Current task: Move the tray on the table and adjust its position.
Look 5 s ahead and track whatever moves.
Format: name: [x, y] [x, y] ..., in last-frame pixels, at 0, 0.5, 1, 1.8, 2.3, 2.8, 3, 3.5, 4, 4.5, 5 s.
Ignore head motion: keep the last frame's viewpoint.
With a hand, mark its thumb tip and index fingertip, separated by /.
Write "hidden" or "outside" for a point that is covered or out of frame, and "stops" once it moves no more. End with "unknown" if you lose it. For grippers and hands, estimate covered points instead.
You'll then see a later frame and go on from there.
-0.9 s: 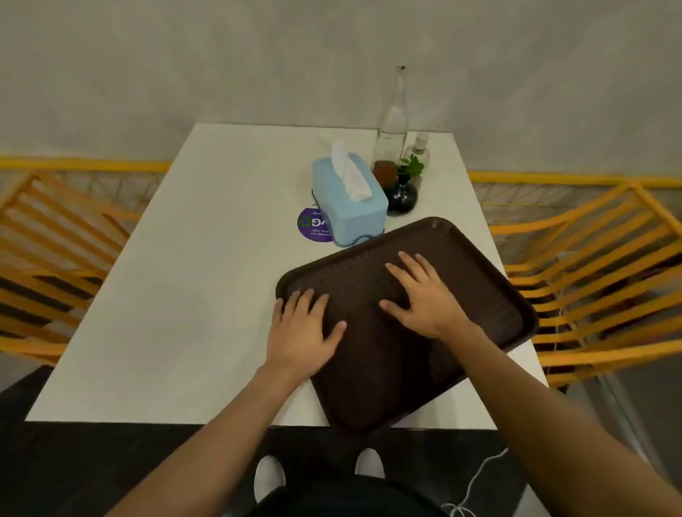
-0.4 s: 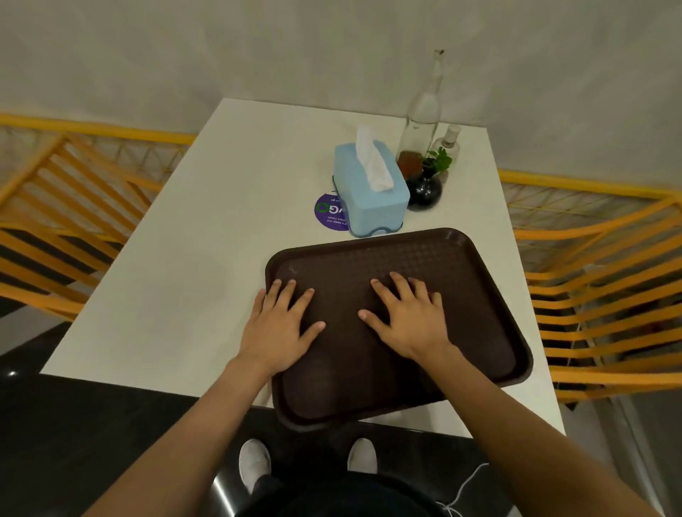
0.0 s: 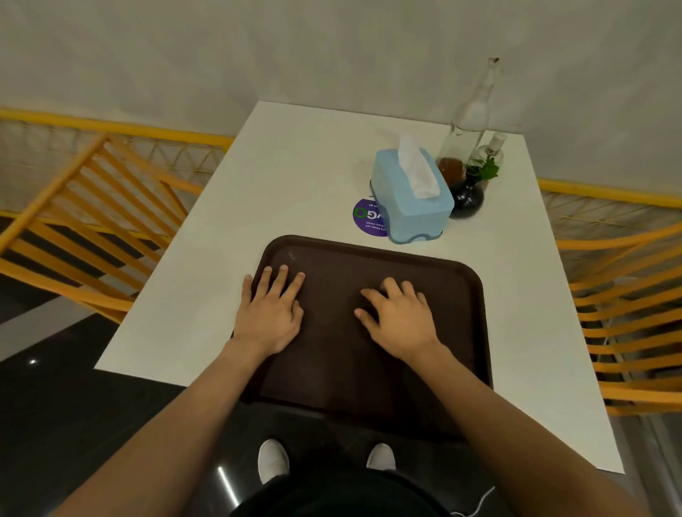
dark brown tray: [368, 330] [336, 328] [285, 304] [261, 303] [259, 271] [256, 252] [255, 240] [257, 240] [252, 248] [244, 249] [251, 238]
left hand: [297, 301]/[299, 271] [275, 274]/[286, 251] [233, 305]/[235, 281] [180, 300]/[177, 266] [184, 252]/[183, 234] [187, 227]/[189, 213] [188, 215]/[190, 200] [192, 221]/[193, 200] [188, 228]/[190, 207] [187, 226]/[186, 205] [279, 184]/[286, 165]
right hand: [358, 310]/[365, 291] [369, 258]/[370, 241] [348, 254]/[354, 247] [332, 270]/[343, 250] [329, 251]/[343, 232] [326, 238]/[342, 221] [324, 229]/[339, 214] [327, 232]/[342, 217] [325, 240]/[341, 226] [314, 236]/[336, 224] [376, 205]/[391, 197]

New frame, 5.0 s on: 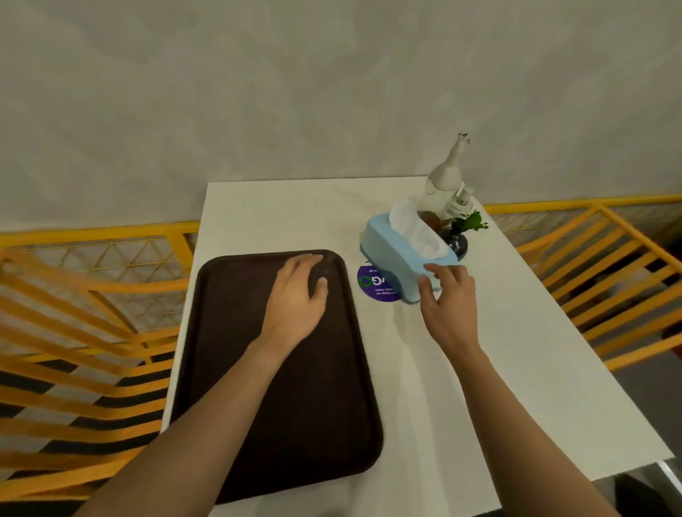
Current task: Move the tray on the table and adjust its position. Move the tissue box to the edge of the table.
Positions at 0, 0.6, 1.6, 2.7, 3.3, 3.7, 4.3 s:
light blue tissue box: [409, 254] [417, 252] [373, 224] [284, 212] [257, 195] [251, 185] [250, 177]
left hand: [321, 279]/[319, 257] [392, 223]/[381, 212] [368, 216]/[336, 207] [264, 220]/[243, 205] [221, 202]/[211, 185] [214, 192]/[205, 176] [214, 185]/[206, 168]
right hand: [423, 277]/[429, 265] [427, 278]/[465, 249] [403, 241]/[405, 221] [311, 218]/[319, 195] [280, 197]/[291, 179] [275, 187]/[283, 170] [276, 180]/[283, 163]

